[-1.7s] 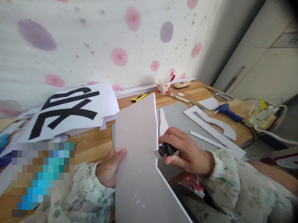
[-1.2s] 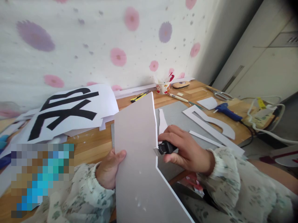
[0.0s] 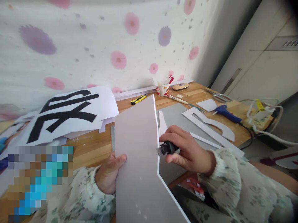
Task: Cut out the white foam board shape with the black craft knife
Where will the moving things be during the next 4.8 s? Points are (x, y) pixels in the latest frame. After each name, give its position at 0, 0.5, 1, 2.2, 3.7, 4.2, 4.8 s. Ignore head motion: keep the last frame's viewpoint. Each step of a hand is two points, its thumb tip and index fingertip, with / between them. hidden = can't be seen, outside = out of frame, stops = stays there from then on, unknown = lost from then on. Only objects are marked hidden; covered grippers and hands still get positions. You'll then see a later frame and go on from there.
large white foam board shape: (140, 168) (140, 169) (138, 167) (139, 157) stops
black craft knife: (168, 148) (168, 149) (168, 144) (169, 126) (172, 134) (170, 129) (171, 122)
left hand: (130, 156)/(136, 150) (130, 157)/(136, 151) (128, 159)/(134, 149) (134, 163)/(135, 147) (135, 160)/(133, 143) (135, 161)/(134, 143) (135, 165)/(132, 141)
right hand: (166, 164)/(158, 144) (166, 167)/(158, 146) (166, 160)/(158, 142) (167, 137)/(160, 128) (168, 147)/(163, 130) (167, 140)/(163, 126) (167, 132)/(163, 122)

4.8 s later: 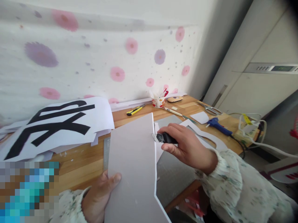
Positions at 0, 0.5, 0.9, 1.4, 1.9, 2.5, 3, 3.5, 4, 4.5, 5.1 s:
large white foam board shape: (132, 175) (132, 173) (132, 172) (132, 176) (133, 183) (134, 185) (134, 184) (134, 185) (135, 186) stops
black craft knife: (166, 138) (164, 132) (163, 126) (170, 138) (164, 167) (166, 162) (166, 159) (166, 164) (167, 165) (166, 173) (165, 177)
left hand: (128, 185)/(126, 156) (128, 181)/(127, 157) (128, 184)/(126, 158) (125, 183)/(130, 160) (120, 175)/(127, 168) (124, 175)/(128, 170) (122, 176)/(127, 172) (122, 176)/(127, 171) (123, 177)/(130, 166) (123, 175)/(129, 169) (123, 177)/(128, 172)
right hand: (162, 149)/(158, 137) (158, 141)/(156, 132) (158, 133)/(154, 125) (166, 120)/(156, 129) (161, 185)/(154, 158) (162, 178)/(160, 155) (161, 175)/(159, 152) (164, 180)/(157, 156) (162, 181)/(159, 158) (163, 192)/(157, 164) (161, 196)/(158, 166)

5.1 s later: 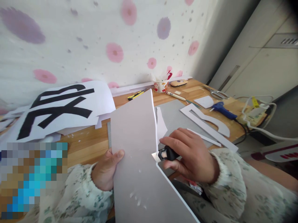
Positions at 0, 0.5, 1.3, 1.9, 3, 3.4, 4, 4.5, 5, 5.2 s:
black craft knife: (167, 154) (169, 150) (169, 142) (166, 147) (164, 161) (163, 164) (164, 157) (163, 161) (162, 150) (162, 150)
left hand: (126, 153)/(131, 150) (127, 154)/(132, 152) (127, 153)/(132, 149) (125, 152)/(128, 151) (122, 152)/(131, 147) (119, 153)/(127, 149) (120, 154)/(129, 149) (122, 153)/(128, 151) stops
right hand: (163, 169)/(160, 144) (165, 165)/(161, 142) (165, 157)/(162, 137) (162, 161)/(160, 140) (164, 183)/(153, 153) (163, 187)/(150, 155) (162, 178)/(150, 150) (161, 183)/(149, 153) (162, 173)/(151, 147) (162, 171)/(151, 147)

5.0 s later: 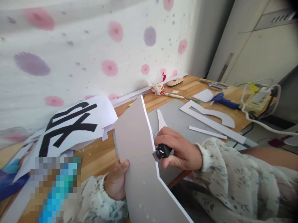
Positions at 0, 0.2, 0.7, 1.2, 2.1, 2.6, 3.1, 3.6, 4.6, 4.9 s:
large white foam board shape: (142, 169) (142, 168) (142, 165) (141, 162) (126, 165) (104, 139) (75, 154) (89, 160) (144, 159) (140, 153)
black craft knife: (162, 152) (162, 151) (161, 138) (161, 132) (185, 125) (177, 122) (159, 125) (172, 168) (229, 155) (226, 153)
tapered white foam offcut: (162, 121) (162, 121) (162, 121) (162, 121) (162, 121) (162, 121) (169, 139) outside hidden hidden
left hand: (130, 160)/(136, 154) (130, 160)/(136, 155) (131, 158)/(135, 146) (130, 159)/(131, 148) (113, 142)/(112, 135) (71, 156)/(76, 134) (40, 168)/(42, 157) (75, 156)/(81, 136) (158, 146)/(155, 133) (167, 159)/(172, 148)
right hand: (164, 173)/(152, 150) (163, 171)/(152, 150) (160, 155)/(152, 140) (158, 145)/(152, 134) (170, 120)/(172, 120) (175, 128)/(176, 127) (160, 132)/(159, 126) (174, 176)/(163, 172) (215, 152)/(203, 125) (209, 132)/(200, 130)

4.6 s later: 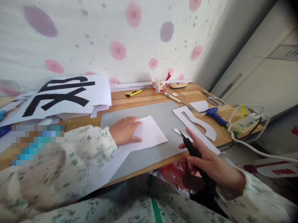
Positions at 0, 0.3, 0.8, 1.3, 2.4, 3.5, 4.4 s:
large white foam board shape: (123, 146) (121, 140) (118, 150) stops
black craft knife: (197, 161) (193, 158) (189, 138) (181, 154) (163, 163) (172, 122) (167, 129)
short narrow white foam strip: (186, 136) (186, 136) (186, 136) (185, 142) hidden hidden hidden
left hand: (139, 138)/(141, 125) (143, 151)/(151, 143) (135, 157)/(141, 132) (130, 161)/(140, 137) (160, 152)/(156, 168) (147, 150)/(152, 150) (144, 146)/(149, 145)
right hand: (185, 155)/(185, 130) (186, 137)/(180, 134) (184, 132)/(191, 127) (184, 151)/(185, 143) (153, 162)/(162, 149) (157, 118)/(158, 114) (149, 126)/(149, 121)

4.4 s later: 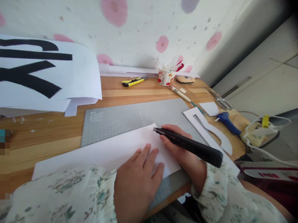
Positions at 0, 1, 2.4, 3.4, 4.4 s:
black craft knife: (189, 145) (188, 151) (196, 165) (207, 182) (224, 212)
left hand: (158, 170)/(160, 164) (156, 167)/(159, 162) (156, 169)/(159, 162) (156, 169)/(159, 162) (151, 171)/(158, 162)
right hand: (161, 137)/(161, 129) (161, 140)/(161, 132) (167, 149)/(167, 142) (173, 158)/(171, 150) (180, 173)/(178, 165)

